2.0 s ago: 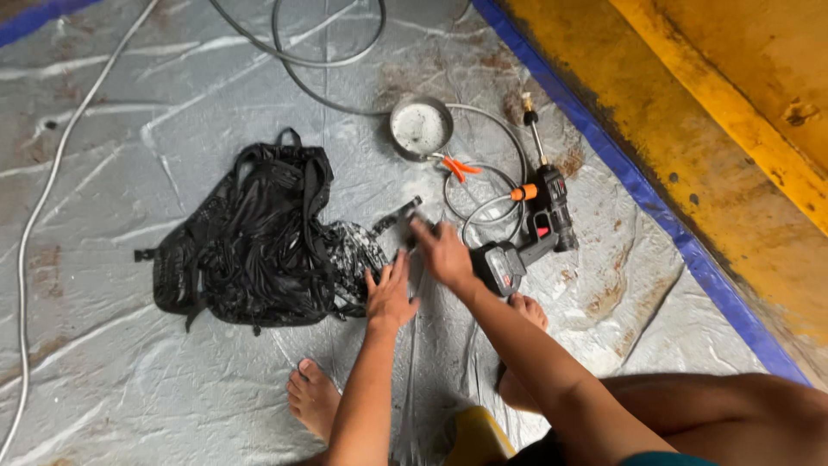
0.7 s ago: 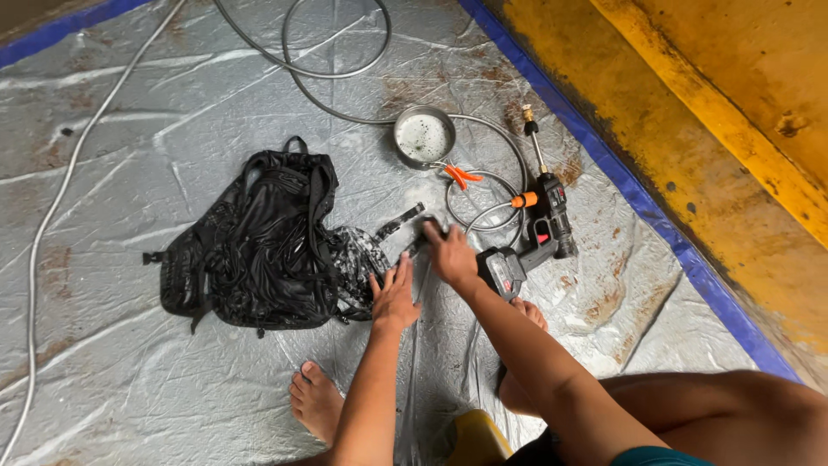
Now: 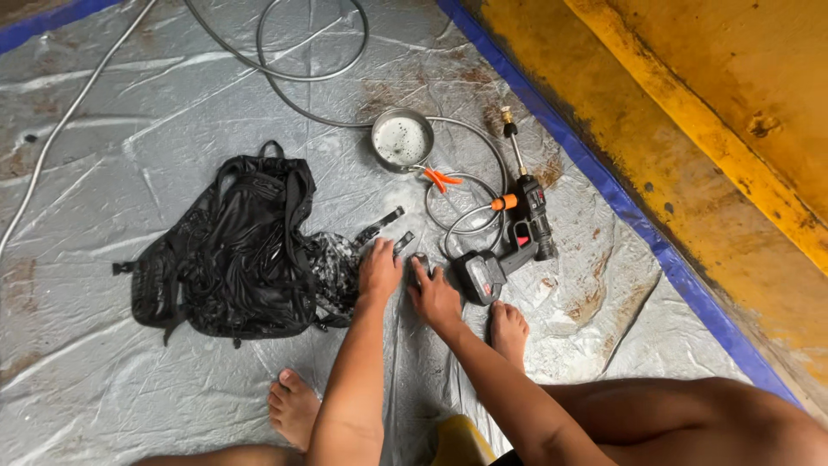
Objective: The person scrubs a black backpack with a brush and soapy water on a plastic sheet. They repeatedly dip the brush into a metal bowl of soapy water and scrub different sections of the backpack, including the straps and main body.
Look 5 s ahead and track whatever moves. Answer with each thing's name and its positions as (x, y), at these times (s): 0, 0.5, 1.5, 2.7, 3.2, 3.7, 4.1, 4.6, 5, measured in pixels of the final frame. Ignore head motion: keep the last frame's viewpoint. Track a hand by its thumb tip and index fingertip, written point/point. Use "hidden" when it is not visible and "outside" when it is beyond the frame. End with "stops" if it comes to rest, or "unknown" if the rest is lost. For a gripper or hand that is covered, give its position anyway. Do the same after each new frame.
dark scrub brush: (419, 268) (418, 266) (392, 279) (415, 277) (415, 276) (405, 256) (390, 257) (394, 256) (369, 291)
left hand: (399, 257)/(394, 244) (394, 259)/(404, 255) (379, 269)/(381, 267) (390, 278)/(389, 265) (392, 264)/(399, 256) (373, 290)/(376, 273) (366, 319)/(363, 287) (365, 330)/(362, 291) (366, 332)/(361, 299)
right hand: (410, 290)/(412, 259) (410, 288)/(413, 257) (394, 301)/(391, 271) (409, 299)/(415, 271) (408, 298)/(415, 271) (400, 271)/(410, 252) (396, 271)/(389, 249) (398, 278)/(394, 253) (373, 309)/(361, 287)

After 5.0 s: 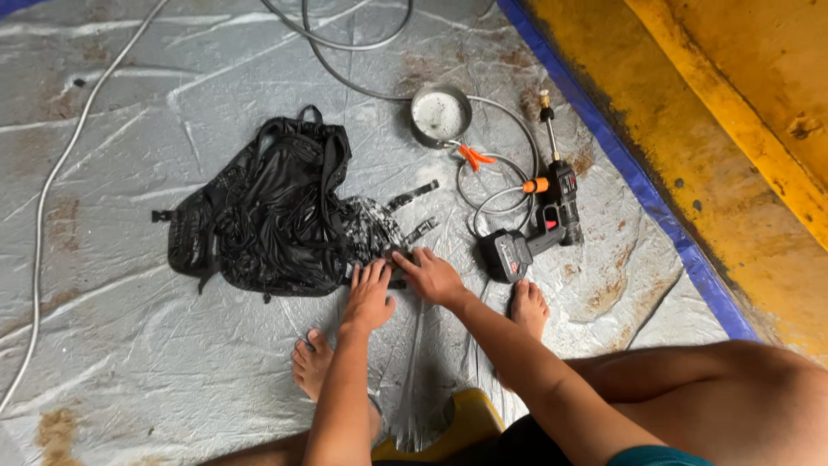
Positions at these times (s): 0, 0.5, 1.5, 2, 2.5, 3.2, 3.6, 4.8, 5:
dark scrub brush: (400, 259) (402, 255) (402, 257) (419, 236) (403, 260) (427, 235) (433, 230) (407, 255) (427, 228)
right hand: (403, 276)/(392, 254) (403, 275)/(393, 249) (406, 272)/(392, 252) (479, 278)/(475, 255) (409, 276)/(392, 255) (429, 253)/(421, 229) (430, 247)/(429, 224) (413, 269)/(395, 249) (430, 248)/(424, 220)

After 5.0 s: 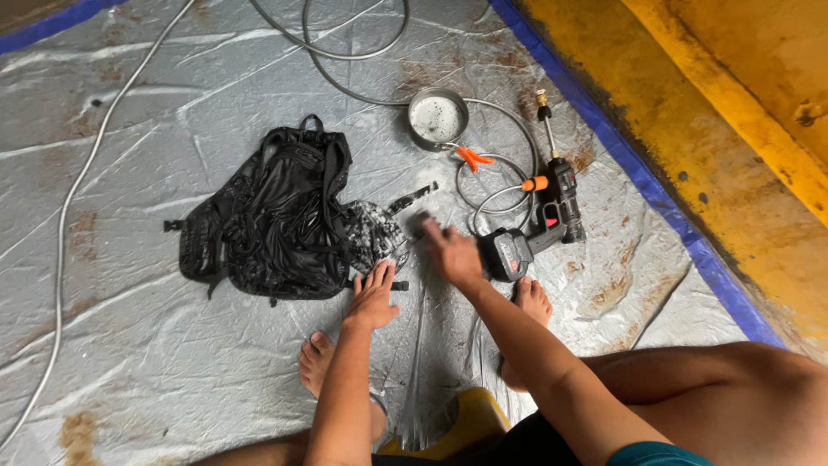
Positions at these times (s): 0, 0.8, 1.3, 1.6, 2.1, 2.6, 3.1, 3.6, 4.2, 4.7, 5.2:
dark scrub brush: (426, 229) (447, 223) (422, 240) (407, 257) (438, 223) (405, 249) (429, 229) (383, 254) (409, 276) (410, 271) (392, 232)
left hand: (399, 308)/(392, 267) (401, 309)/(393, 268) (401, 309)/(392, 267) (402, 309)/(393, 267) (402, 307)/(393, 267) (402, 307)/(392, 267) (402, 302)/(392, 266) (406, 296)/(401, 284) (383, 267)/(380, 240) (352, 256)/(346, 256) (385, 265)/(379, 243)
right hand: (429, 249)/(423, 221) (441, 239)/(445, 215) (430, 256)/(415, 234) (415, 274)/(396, 252) (436, 243)/(436, 215) (412, 265)/(398, 241) (429, 249)/(444, 218) (394, 271)/(396, 249) (418, 298)/(423, 272) (415, 291)/(424, 268) (401, 248)/(393, 222)

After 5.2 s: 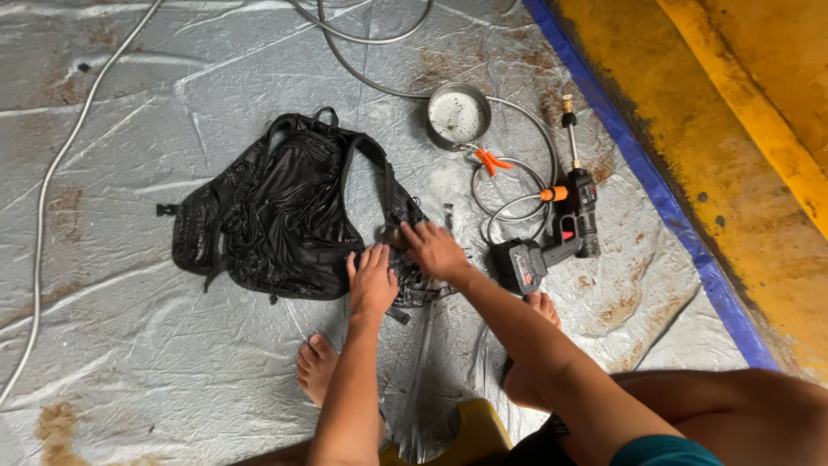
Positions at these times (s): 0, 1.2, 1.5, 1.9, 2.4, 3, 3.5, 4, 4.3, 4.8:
black backpack: (290, 215) (287, 226) (297, 232) (297, 232) (300, 211) (306, 218) (305, 215) (304, 212) (304, 212) (300, 219)
dark scrub brush: (401, 237) (402, 263) (423, 255) (397, 257) (398, 275) (391, 284) (399, 262) (448, 119) (451, 113) (397, 225)
left hand: (392, 272)/(386, 247) (375, 168)/(363, 167) (399, 200)/(392, 196) (360, 198)/(329, 194) (330, 213)/(345, 201) (401, 221)/(385, 198) (389, 224)/(395, 211) (381, 261)/(388, 226) (379, 260)/(383, 237) (391, 305)/(382, 273)
right hand: (409, 254)/(403, 226) (409, 278)/(409, 255) (428, 273)/(433, 248) (398, 274)/(404, 252) (399, 293)/(409, 271) (398, 302)/(402, 279) (399, 282)/(403, 269) (446, 133)/(459, 120) (452, 132)/(461, 116) (405, 244)/(394, 222)

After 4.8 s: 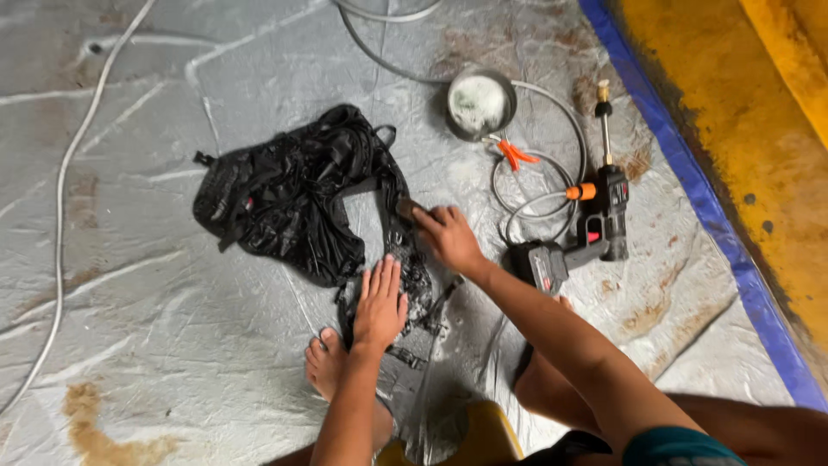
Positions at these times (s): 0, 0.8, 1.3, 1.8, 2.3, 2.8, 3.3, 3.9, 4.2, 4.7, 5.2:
dark scrub brush: (414, 214) (400, 223) (404, 228) (405, 213) (427, 207) (425, 220) (418, 223) (410, 220) (427, 191) (394, 220) (395, 201)
left hand: (405, 295)/(397, 262) (409, 292)/(401, 258) (409, 294)/(402, 255) (411, 295)/(403, 253) (413, 291)/(399, 245) (397, 243)/(397, 236) (395, 242)/(396, 241) (397, 252)/(387, 241) (406, 251)/(398, 206) (411, 277)/(407, 246) (416, 273)/(410, 251)
right hand: (421, 234)/(411, 211) (417, 237)/(395, 227) (418, 238)/(394, 231) (420, 228)/(398, 220) (438, 227)/(423, 206) (432, 238)/(425, 215) (429, 237)/(414, 222) (424, 233)/(409, 218) (435, 213)/(428, 188) (405, 226)/(378, 225) (418, 210)/(392, 205)

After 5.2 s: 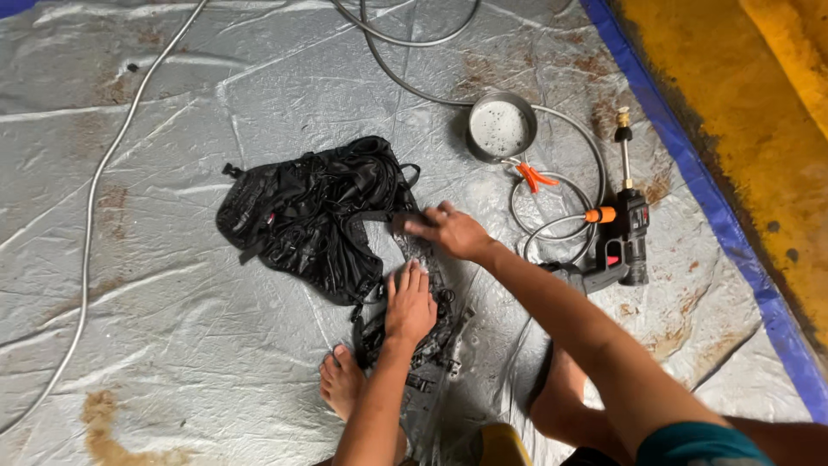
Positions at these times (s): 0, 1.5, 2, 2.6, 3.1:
dark scrub brush: (411, 224) (408, 221) (421, 250) (420, 231) (428, 239)
left hand: (430, 296)/(425, 274) (419, 269)/(397, 248) (421, 275)/(391, 240) stops
right hand: (434, 234)/(408, 227) (417, 233)/(394, 218) (440, 253)/(417, 255) (443, 239)/(421, 233) (450, 248)/(426, 244)

